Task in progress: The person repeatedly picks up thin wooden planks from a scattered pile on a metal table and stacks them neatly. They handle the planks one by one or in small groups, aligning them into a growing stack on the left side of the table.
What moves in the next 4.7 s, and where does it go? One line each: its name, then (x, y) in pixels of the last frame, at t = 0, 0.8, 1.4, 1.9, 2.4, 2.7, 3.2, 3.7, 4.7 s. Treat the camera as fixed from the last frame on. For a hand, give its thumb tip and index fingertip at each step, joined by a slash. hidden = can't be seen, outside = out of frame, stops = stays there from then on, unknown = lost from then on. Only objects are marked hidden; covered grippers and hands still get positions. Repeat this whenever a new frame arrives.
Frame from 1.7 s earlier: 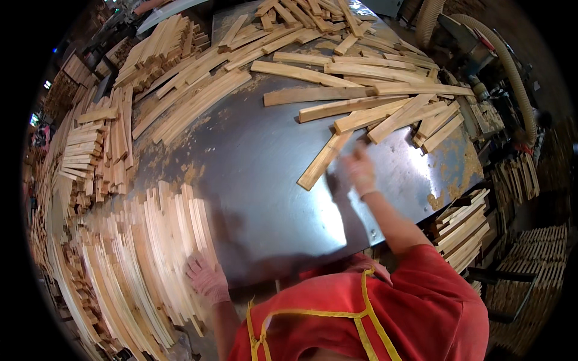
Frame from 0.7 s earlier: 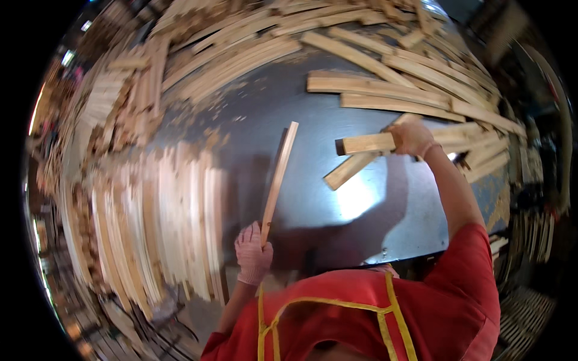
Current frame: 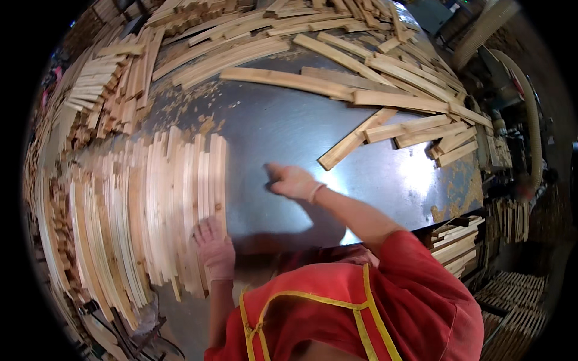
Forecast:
thin wooden plank: (218, 190) (221, 207) (221, 207) hidden hidden hidden hidden hidden hidden
thin wooden plank: (355, 140) (331, 169) (248, 178) (215, 187) hidden hidden hidden hidden hidden
thin wooden plank: (406, 127) (406, 127) (406, 127) (406, 127) (406, 127) (406, 127) (409, 131) (373, 120) (351, 115)
thin wooden plank: (402, 101) (325, 126) (287, 163) (227, 180) (230, 176) (230, 176) hidden hidden hidden
thin wooden plank: (287, 81) (287, 81) (287, 81) (287, 81) (264, 96) (252, 169) (244, 171) hidden hidden
thin wooden plank: hidden hidden hidden (411, 135) (411, 135) (411, 135) (418, 141) (367, 161) (248, 201)
left hand: (228, 237)/(211, 217) (299, 215)/(294, 191) (251, 245)/(247, 234) (239, 232)/(223, 214) (233, 234)/(222, 215) (238, 226)/(224, 205) (264, 212)/(253, 187) (323, 212)/(319, 185) (258, 253)/(240, 234)
right hand: (273, 186)/(273, 174) (358, 131)/(354, 121) (285, 167)/(293, 164) (273, 154)/(272, 149) (293, 139)/(301, 122) (259, 245)/(260, 226) (375, 147)/(371, 134) (382, 125)/(376, 109) (344, 140)/(342, 137)

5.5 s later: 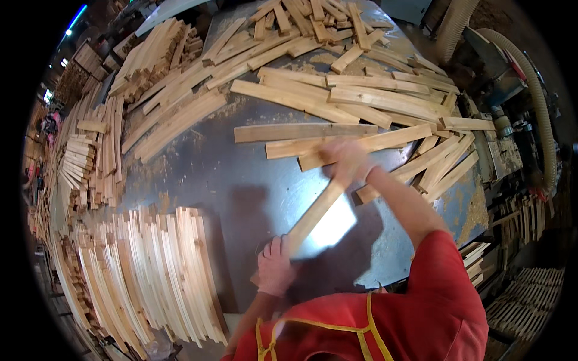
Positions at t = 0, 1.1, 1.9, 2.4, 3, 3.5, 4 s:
thin wooden plank: (303, 147) (303, 147) (298, 155) (251, 238) (198, 258) (289, 22) hidden
thin wooden plank: (316, 212) (228, 267) (228, 267) hidden hidden hidden hidden
thin wooden plank: (368, 144) (332, 165) (332, 165) (332, 165) (332, 165) (332, 165) (345, 212)
left hand: (297, 264)/(285, 238) (214, 334)/(214, 333) (211, 327)/(218, 324) (189, 336)/(194, 325) (251, 315)/(233, 297) (286, 297)/(265, 273) (307, 271)/(292, 243)
right hand: (332, 171)/(326, 157) (239, 257)/(238, 241) (323, 157)/(318, 135) (251, 195)/(254, 200) (241, 293)/(237, 288) (321, 107)/(325, 82) (332, 222)/(320, 216)

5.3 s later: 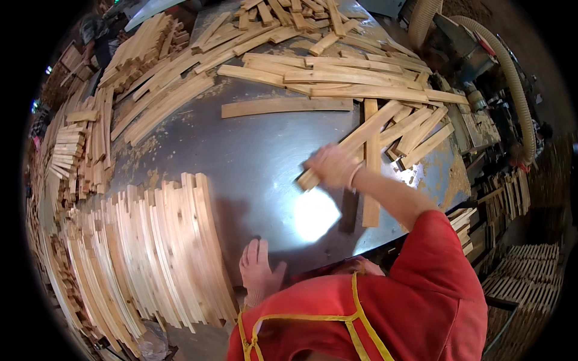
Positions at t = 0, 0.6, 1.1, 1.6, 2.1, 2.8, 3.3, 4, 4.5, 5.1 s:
brownish wooden plank: (287, 106) (287, 106) (287, 106) (287, 106) (274, 180) (223, 229) hidden hidden hidden hidden
thin wooden plank: (371, 162) (326, 191) (252, 230) (214, 230) hidden hidden hidden hidden hidden hidden
thin wooden plank: (352, 144) (282, 190) (215, 241) hidden hidden hidden hidden hidden hidden hidden
thin wooden plank: (402, 128) (402, 128) (269, 228) (222, 227) (222, 226) hidden hidden hidden hidden hidden
thin wooden plank: (422, 130) (422, 130) (422, 130) (422, 130) (422, 130) (422, 130) (365, 153) (327, 205) (284, 246) (233, 233)
thin wooden plank: hidden hidden hidden hidden hidden hidden (422, 125) (349, 132) (345, 205) (350, 35)
left hand: (281, 264)/(263, 241) (273, 249)/(269, 239) (263, 276)/(244, 257) (248, 269)/(221, 254) (261, 259)/(245, 246) (276, 288)/(254, 268) (313, 230)/(301, 201) (315, 271)/(317, 260) (281, 305)/(272, 294) (250, 286)/(233, 273)
right hand: (323, 175)/(317, 166) (319, 196)/(320, 191) (263, 252)/(265, 243) (252, 250)/(249, 241) (290, 219)/(279, 225) (243, 258)/(241, 240) (341, 173)/(333, 160) (359, 149)/(359, 142) (349, 233)/(341, 227) (354, 64)/(354, 51)

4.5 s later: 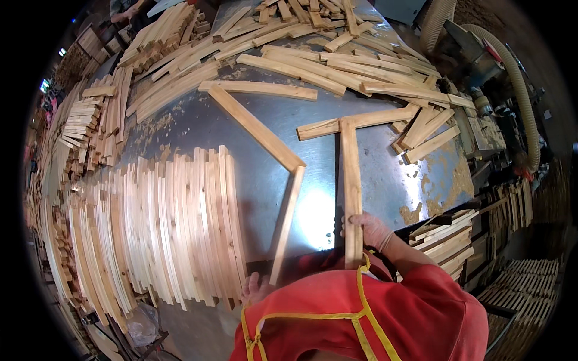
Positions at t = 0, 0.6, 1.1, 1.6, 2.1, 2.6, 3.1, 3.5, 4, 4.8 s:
thin wooden plank: (287, 226) (237, 212) (239, 212) hidden hidden hidden hidden hidden hidden hidden
thin wooden plank: (350, 190) (363, 32) hidden hidden hidden hidden hidden hidden hidden hidden
thin wooden plank: (256, 128) (256, 128) (256, 128) (236, 142) (301, 127) (262, 186) (240, 204) (243, 208) (243, 208) hidden
thin wooden plank: (359, 120) (359, 120) (347, 144) (357, 159) (407, 138) (424, 192) (455, 227) (390, 139) (353, 81) (271, 205)
thin wooden plank: hidden hidden hidden (372, 93) (372, 93) (372, 93) (372, 93) (372, 93) (318, 145) (261, 208)
left hand: (277, 289)/(269, 276) (248, 266)/(233, 251) (282, 233)/(268, 211) (270, 157)/(241, 148) (301, 170)/(292, 143) (271, 230)/(258, 214) (254, 243)/(240, 219) (300, 241)/(291, 217) (312, 196)/(297, 173) (282, 269)/(258, 253)
right hand: (352, 219)/(344, 213) (366, 59)/(367, 48) (364, 143)/(357, 139) (371, 164)/(361, 147) (417, 155)/(398, 157) (416, 204)/(402, 197) (435, 237)/(432, 227) (381, 174)/(378, 164) (371, 95)/(367, 73) (276, 247)/(279, 221)

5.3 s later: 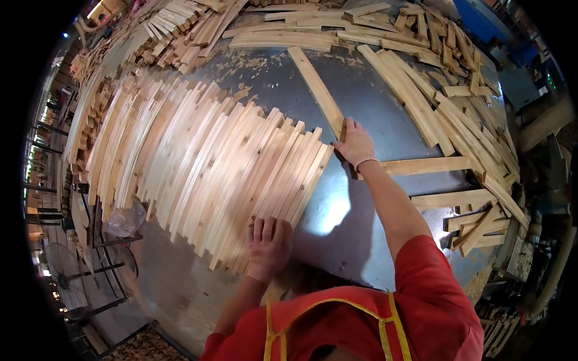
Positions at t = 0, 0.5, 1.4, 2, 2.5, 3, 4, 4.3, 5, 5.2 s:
thin wooden plank: (320, 95) (363, 164) (311, 195) hidden hidden hidden hidden hidden hidden hidden
thin wooden plank: (417, 166) (417, 166) (396, 168) (371, 184) (309, 215) hidden hidden hidden hidden hidden
thin wooden plank: (449, 199) (449, 199) (449, 199) (449, 199) (449, 199) (402, 235) (328, 210) (324, 208) stops
thin wooden plank: hidden hidden hidden hidden (509, 210) (509, 210) (384, 231) (390, 231) (417, 223) (409, 235)
left hand: (287, 240)/(282, 222) (287, 244)/(280, 219) (284, 250)/(291, 229) (288, 245)/(290, 226) (299, 256)/(302, 231) (351, 262)/(359, 233) (305, 262)/(300, 239) (311, 268)/(307, 244) (331, 274)/(336, 250) (346, 282)/(345, 259)
right hand: (343, 139)/(350, 124) (349, 199)/(350, 178) (418, 166)/(423, 133) (398, 229)/(410, 192) (340, 241)/(343, 224) (407, 186)/(411, 162) (377, 247)/(396, 223) (379, 245)/(396, 225) (417, 231)/(420, 224) (422, 232)/(404, 227)

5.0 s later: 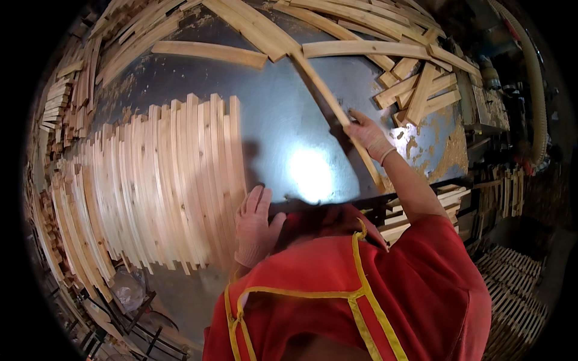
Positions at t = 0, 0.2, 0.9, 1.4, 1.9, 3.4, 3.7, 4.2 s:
thin wooden plank: (340, 117) (327, 131) (240, 154) (243, 147) (243, 147) hidden hidden hidden
thin wooden plank: (210, 51) (210, 51) (210, 51) (210, 51) (192, 56) hidden hidden hidden
bundle of wooden planks: hidden hidden hidden hidden hidden (250, 156) (212, 78) (254, 183)
left hand: (279, 216)/(267, 190) (290, 215)/(280, 193) (259, 215)/(242, 194) (257, 216)/(246, 196) (253, 213)/(244, 194) (236, 164)/(215, 166) (197, 130)/(154, 124) (212, 189)/(196, 172)
right hand: (344, 125)/(347, 117) (339, 121)/(318, 127) (272, 85)/(277, 63) (266, 75)/(259, 48) (229, 74)/(230, 58) (274, 133)/(272, 120) (281, 57)/(289, 31) (285, 178)/(286, 149)

